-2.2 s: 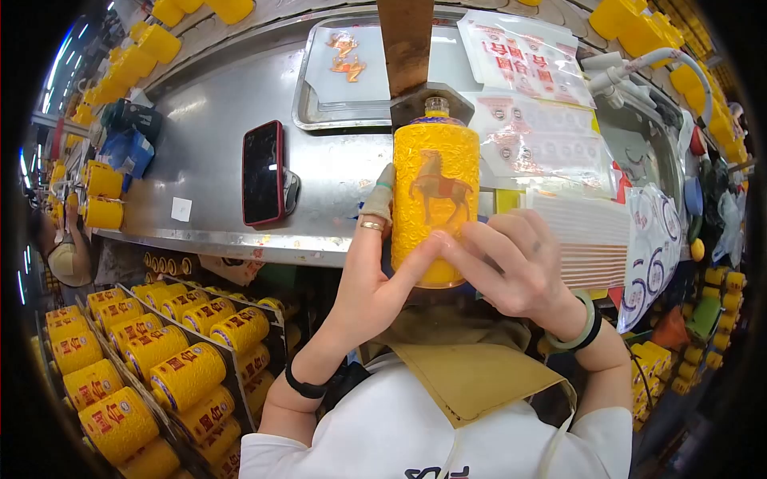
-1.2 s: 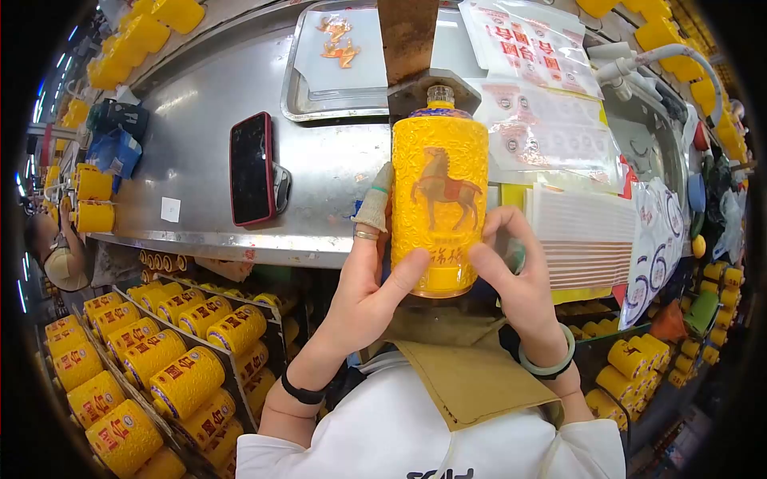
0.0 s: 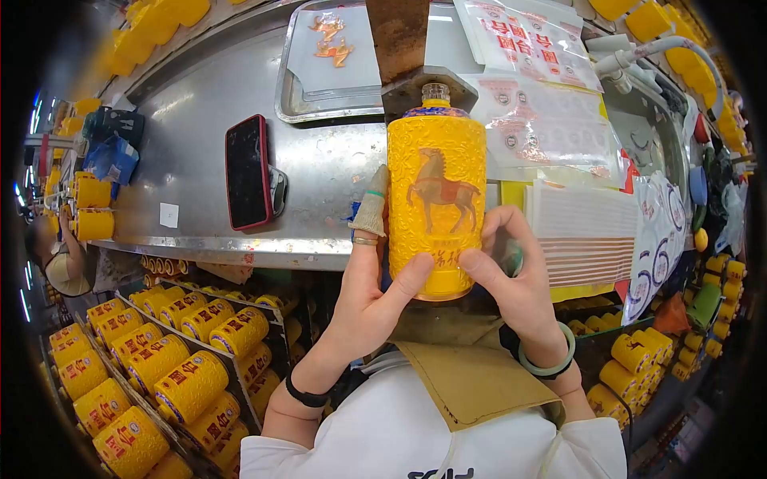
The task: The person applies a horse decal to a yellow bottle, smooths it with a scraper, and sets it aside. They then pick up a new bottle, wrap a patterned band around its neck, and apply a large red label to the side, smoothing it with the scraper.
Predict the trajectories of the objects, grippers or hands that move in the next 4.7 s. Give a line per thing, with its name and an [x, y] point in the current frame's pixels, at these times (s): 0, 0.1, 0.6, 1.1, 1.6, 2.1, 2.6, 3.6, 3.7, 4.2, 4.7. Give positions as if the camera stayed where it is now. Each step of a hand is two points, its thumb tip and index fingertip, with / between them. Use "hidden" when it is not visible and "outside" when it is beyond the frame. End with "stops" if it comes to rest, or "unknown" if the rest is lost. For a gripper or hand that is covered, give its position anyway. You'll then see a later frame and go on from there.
green and black scraper: [511, 256] [510, 256] [512, 257] [512, 257] [513, 212] [439, 234] [501, 275] [504, 271] [519, 259] [523, 223] [516, 214]
right hand: [460, 256]/[480, 239] [460, 256]/[480, 239] [460, 257]/[479, 239] [459, 258]/[481, 239] [531, 216]/[539, 172] [468, 225]/[441, 199] [512, 258]/[512, 241] [519, 250]/[522, 236] [533, 237]/[534, 220] [529, 219]/[541, 179] [521, 206]/[532, 170]

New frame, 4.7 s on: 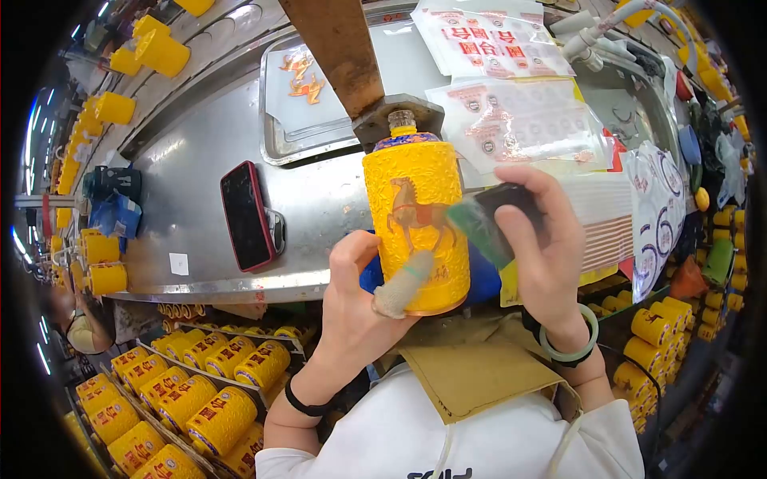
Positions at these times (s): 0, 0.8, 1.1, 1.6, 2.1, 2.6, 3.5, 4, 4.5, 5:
yellow bottle with horse decal: [416, 224] [416, 224] [415, 224] [417, 225] [416, 223] [417, 224] [433, 260] [598, 321] [606, 402] [599, 449]
green and black scraper: [491, 223] [457, 225] [456, 227] [492, 203] [486, 209] [479, 225] [616, 180] [661, 294] hidden hidden
left hand: [426, 295]/[423, 254] [430, 294]/[377, 213] [429, 292]/[374, 212] [441, 305]/[440, 239] [442, 299]/[441, 251] [441, 296]/[399, 223] [420, 258]/[428, 218] [558, 355]/[564, 236] [610, 300]/[639, 231] [628, 297]/[658, 260]
right hand: [495, 214]/[500, 178] [469, 231]/[462, 201] [472, 228]/[465, 199] [499, 199]/[505, 166] [495, 193]/[498, 172] [488, 202]/[493, 180] [580, 159]/[571, 146] [655, 305]/[659, 281] [611, 415]/[613, 414] [601, 459]/[602, 458]

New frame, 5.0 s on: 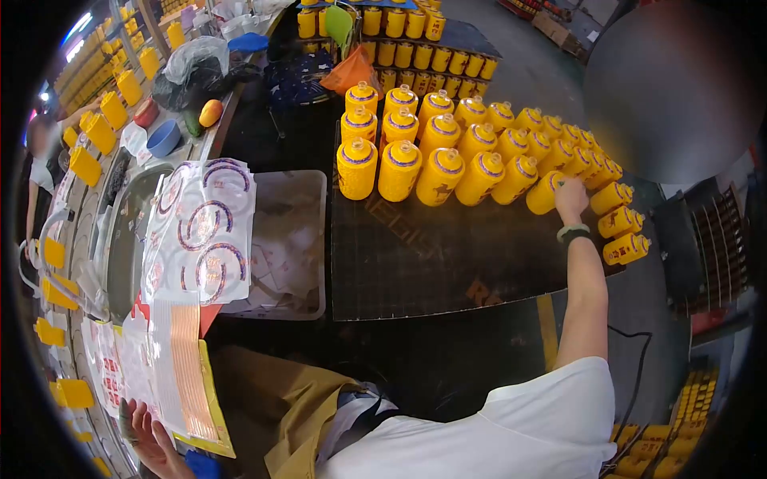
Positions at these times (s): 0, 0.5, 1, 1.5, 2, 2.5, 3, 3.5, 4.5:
yellow bottle with horse decal: [546, 193] [537, 179] hidden hidden hidden hidden hidden hidden hidden
plain yellow bottle: hidden hidden hidden hidden [54, 296] hidden hidden outside outside
left hand: [154, 421]/[126, 401] [164, 419]/[134, 399] [159, 461]/[135, 450] outside outside unknown
right hand: [562, 186]/[563, 182] [552, 165]/[558, 166] [368, 196]/[357, 186] [61, 337]/[50, 332] [55, 290]/[48, 275] unknown

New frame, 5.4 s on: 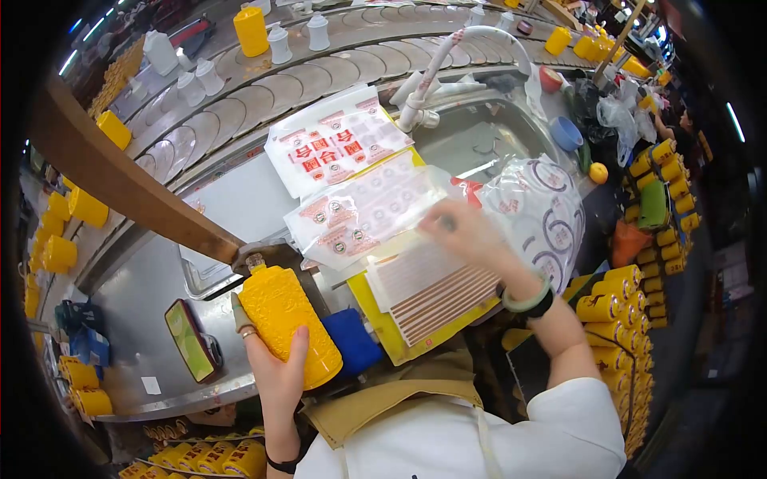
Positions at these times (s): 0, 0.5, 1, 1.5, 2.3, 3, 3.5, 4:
plain yellow bottle: [289, 326] [277, 321] [263, 327] [266, 329] [272, 331] stops
green and black scraper: [446, 223] [423, 225] [395, 229] [361, 232] [335, 304] [350, 313] [348, 285] [311, 297]
purple patterned band decal: hidden hidden hidden [320, 227] [286, 307] [296, 294] [275, 302] [259, 293]
left hand: [297, 328]/[260, 303] [302, 325]/[269, 300] [300, 329]/[233, 290] [294, 335]/[244, 295] [262, 303]/[227, 267] [266, 306]/[242, 278] [256, 304]/[236, 287] [255, 302]/[226, 262]
right hand: [423, 226]/[429, 222] [489, 147]/[500, 133] [442, 149]/[438, 148] [342, 240]/[324, 227] [323, 304]/[293, 301] [344, 311]/[308, 311] [318, 279]/[305, 260] [276, 295]/[268, 283]

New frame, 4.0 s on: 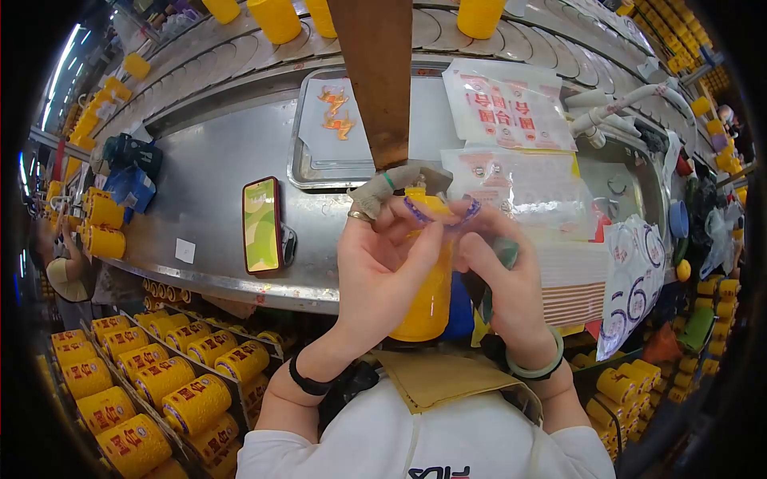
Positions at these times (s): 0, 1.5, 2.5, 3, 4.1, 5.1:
plain yellow bottle: [417, 268] [413, 243] [414, 241] [417, 246] [414, 246] [414, 254]
green and black scraper: [503, 257] [484, 186] [484, 201] [503, 204] [486, 221] [502, 219]
purple patterned band decal: [443, 224] [439, 186] [448, 183] [429, 199] [420, 199] [422, 206]
left hand: [436, 233]/[417, 170] [446, 265]/[379, 188] [440, 252]/[396, 193] [438, 254]/[404, 202] [442, 274]/[399, 191] [421, 266]/[394, 199]
right hand: [465, 236]/[453, 218] [449, 190]/[447, 147] [452, 201]/[459, 153] [473, 203]/[481, 181] [446, 215]/[436, 195] [467, 206]/[467, 198]

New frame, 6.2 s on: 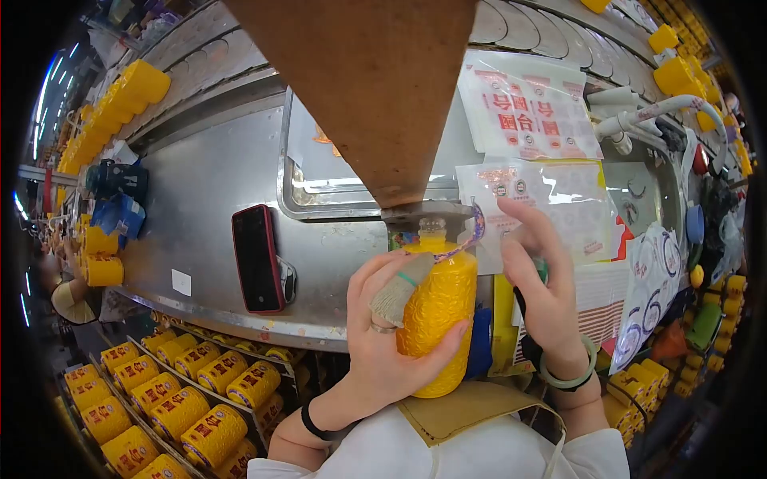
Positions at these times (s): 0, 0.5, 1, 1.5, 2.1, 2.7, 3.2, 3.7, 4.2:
green and black scraper: [538, 273] [515, 294] [535, 286] [524, 286] [527, 282] [538, 288] [511, 306] [505, 300] [499, 307]
purple patterned band decal: [464, 245] [445, 260] [440, 258] [440, 261] [441, 261] [437, 259] stops
left hand: [455, 321]/[428, 265] [453, 324]/[423, 264] [436, 325]/[395, 257] [441, 329]/[413, 268] [441, 329]/[413, 259] [430, 335]/[396, 253] [443, 329]/[404, 257] [441, 332]/[394, 247] [440, 328]/[408, 260]
right hand: [505, 249]/[495, 211] [464, 282]/[459, 257] [489, 270]/[487, 241] [483, 273]/[480, 246] [488, 273]/[488, 247] [496, 269]/[496, 248] [473, 295]/[472, 255] [466, 292]/[470, 256] [453, 299]/[453, 255]

